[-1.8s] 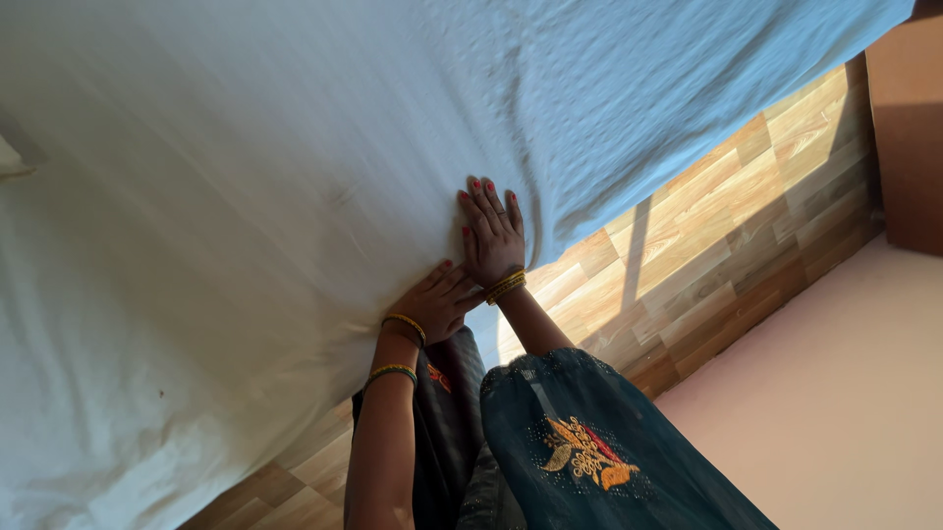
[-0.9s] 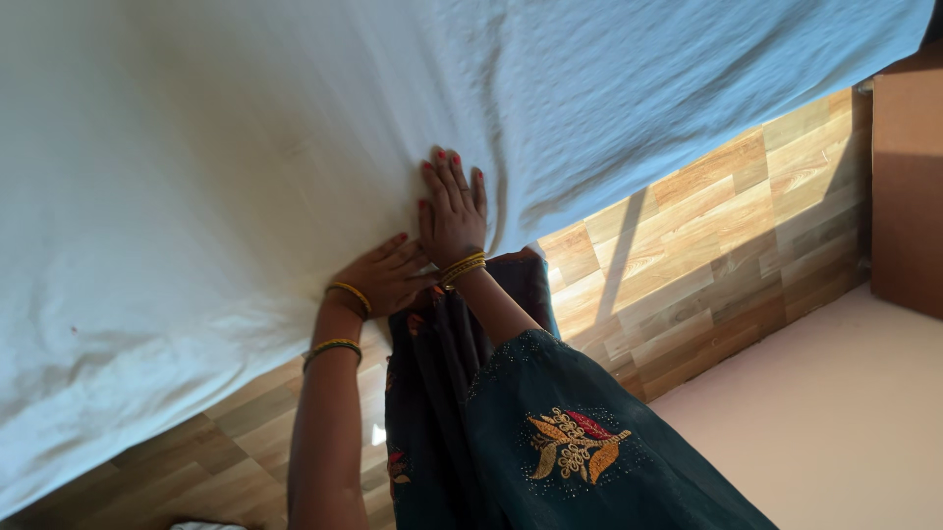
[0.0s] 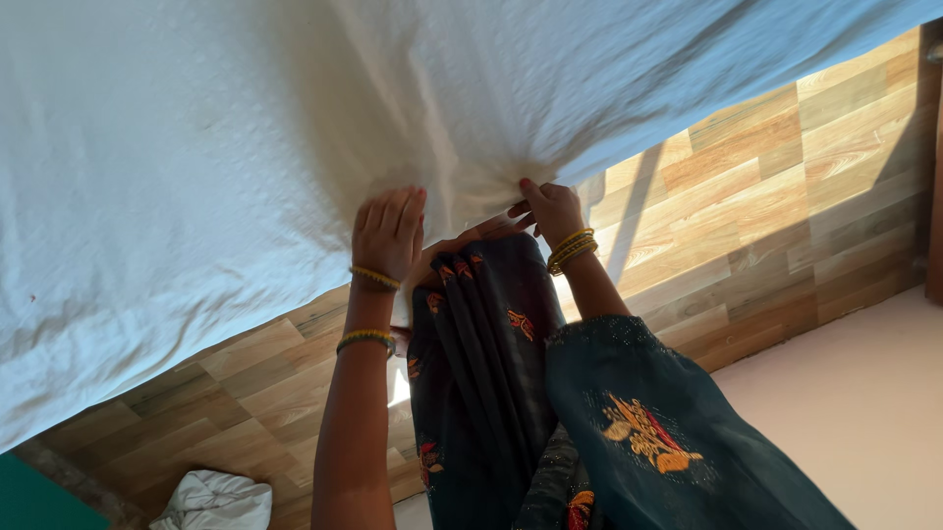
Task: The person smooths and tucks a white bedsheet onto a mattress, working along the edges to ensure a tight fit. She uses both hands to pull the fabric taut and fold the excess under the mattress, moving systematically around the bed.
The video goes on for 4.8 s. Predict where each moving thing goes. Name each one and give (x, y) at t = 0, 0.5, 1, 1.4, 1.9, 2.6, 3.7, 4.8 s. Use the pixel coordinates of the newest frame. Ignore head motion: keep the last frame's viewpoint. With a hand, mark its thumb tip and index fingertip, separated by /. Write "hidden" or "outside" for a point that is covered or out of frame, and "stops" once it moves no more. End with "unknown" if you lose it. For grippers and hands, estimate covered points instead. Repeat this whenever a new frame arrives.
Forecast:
white bedsheet: (309, 140) (311, 137) (313, 110) (353, 103) (401, 100) (389, 94) (358, 47) (471, 57)
left hand: (417, 215)/(418, 192) (451, 214)/(453, 175) (518, 192)/(538, 156) (523, 194)/(545, 162) (522, 196)/(545, 164) (522, 195)/(544, 162) (522, 189)/(544, 156) (624, 123)/(638, 85)
right hand: (524, 178)/(521, 205) (540, 176)/(529, 195) (535, 183)/(527, 204) (621, 129)/(593, 166) (633, 128)/(622, 158) (562, 139)/(573, 125) (549, 105)/(553, 63) (695, 100)/(662, 151)

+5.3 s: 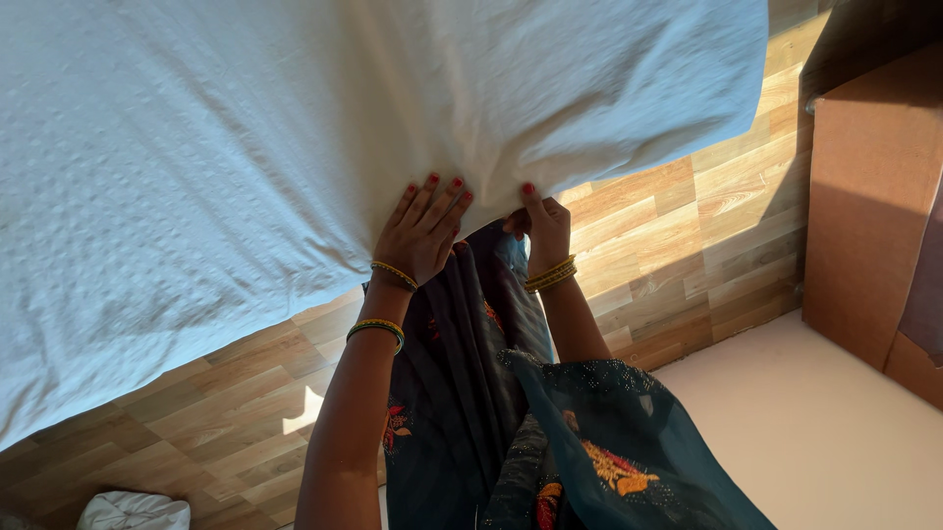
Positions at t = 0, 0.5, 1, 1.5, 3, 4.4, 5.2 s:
white bedsheet: (302, 155) (304, 148) (326, 142) (340, 138) (366, 135) (357, 131) (406, 149)
left hand: (457, 225)/(468, 192) (479, 227)/(489, 204) (493, 219)/(523, 186) (501, 222)/(527, 191) (561, 197)/(585, 161) (557, 193)/(565, 136) (556, 197)/(564, 133)
right hand: (530, 184)/(518, 209) (531, 189)/(521, 221) (593, 169)/(572, 200) (596, 166)/(585, 185) (632, 146)/(635, 167) (600, 113)/(603, 77) (591, 121)/(597, 80)

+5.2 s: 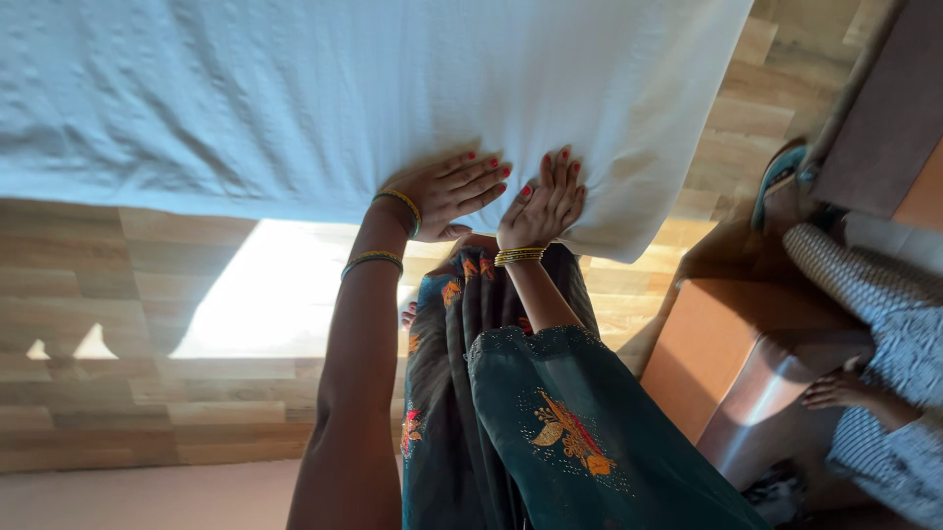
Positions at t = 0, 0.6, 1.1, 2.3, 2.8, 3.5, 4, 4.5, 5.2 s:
white bedsheet: (354, 110) (490, 143) (540, 144) (550, 165) (535, 166) (515, 144) (517, 149) (478, 137) (494, 127)
left hand: (469, 236)/(503, 184) (525, 256)/(518, 245) (575, 260)/(574, 253) (605, 230)/(602, 222) (597, 233)/(590, 230) (562, 233)/(571, 234) (577, 229)/(557, 251) (563, 221)/(546, 231) (580, 232)/(571, 244)
right hand: (529, 186)/(549, 157) (550, 206)/(554, 178) (617, 265)/(624, 235) (654, 248)/(648, 237) (654, 236)/(643, 235) (633, 235)/(629, 233) (610, 232)/(631, 184) (602, 238)/(620, 184) (620, 230)/(625, 187)

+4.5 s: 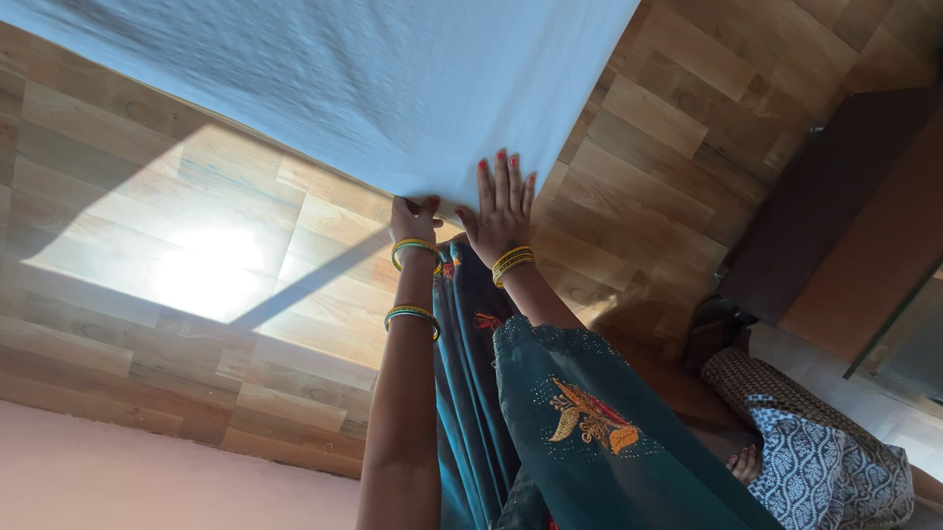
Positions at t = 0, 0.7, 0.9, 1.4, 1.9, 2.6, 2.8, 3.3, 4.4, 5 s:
white bedsheet: (361, 74) (367, 57) (371, 58) (385, 59) (384, 52) (382, 25) (385, 24) (380, 15) outside outside
left hand: (437, 196)/(422, 205) (440, 200)/(424, 205) (505, 200)/(504, 184) (535, 204)/(529, 185) (539, 180)/(539, 158) (553, 158)/(549, 117) (557, 156)/(560, 116) (557, 154)/(568, 117) (562, 91)/(569, 51) (577, 78)/(580, 32)
right hand: (455, 207)/(485, 161) (475, 205)/(487, 163) (540, 181)/(539, 166) (551, 135)/(552, 154) (549, 132)/(553, 146) (574, 74)/(576, 89) (580, 81)/(575, 98) (571, 88)/(577, 104) (623, 16)/(609, 34) (608, 3)/(596, 17)

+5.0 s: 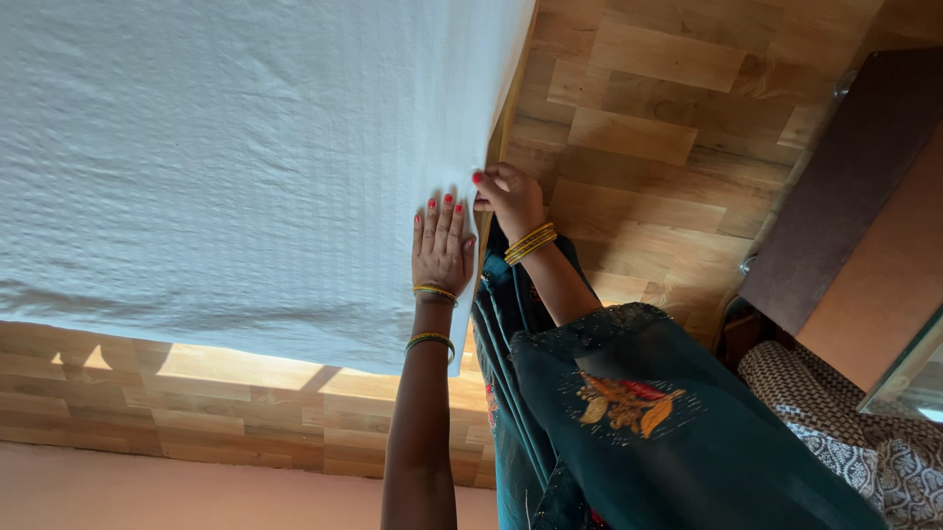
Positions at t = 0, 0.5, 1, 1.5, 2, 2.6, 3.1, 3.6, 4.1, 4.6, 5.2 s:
white bedsheet: (250, 169) (240, 152) (243, 138) (246, 123) (243, 112) (244, 119) (261, 93) (261, 48) (256, 44) (257, 26) outside
left hand: (472, 236)/(461, 200) (484, 237)/(479, 203) (482, 216)/(480, 201) (490, 202)/(481, 183) (506, 174)/(494, 120) (503, 168)/(496, 130) (498, 92)/(500, 57) (498, 85)/(498, 33) (501, 91)/(518, 41) (502, 75)/(516, 28) (508, 3)/outside
right hand: (478, 174)/(476, 177) (492, 159)/(493, 160) (478, 124)/(488, 128) (500, 125)/(511, 127) (500, 122)/(512, 121) (502, 38)/(506, 58) (520, 53)/(514, 67) outside outside outside outside

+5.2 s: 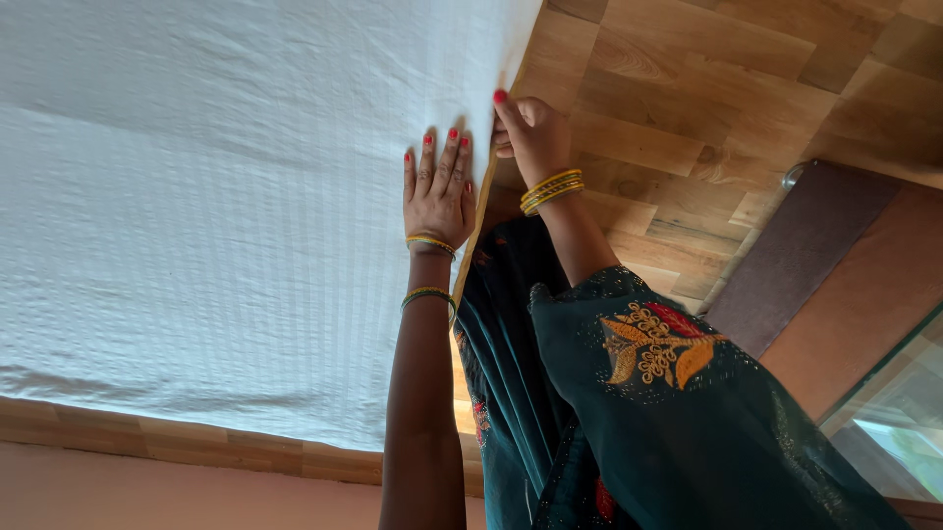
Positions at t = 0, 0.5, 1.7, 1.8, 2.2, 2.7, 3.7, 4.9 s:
white bedsheet: (243, 199) (235, 183) (223, 185) (231, 187) (256, 157) (276, 144) (261, 104) (333, 27)
left hand: (466, 181)/(466, 135) (466, 189)/(484, 149) (468, 184)/(485, 153) (469, 185)/(484, 153) (482, 179)/(491, 150) (501, 84)/(499, 26) (499, 81)/(509, 30) outside
right hand: (498, 93)/(496, 114) (499, 87)/(493, 97) (509, 24)/(509, 34) (517, 30)/(517, 43) (519, 36)/(521, 52) (524, 6)/(527, 14) outside outside

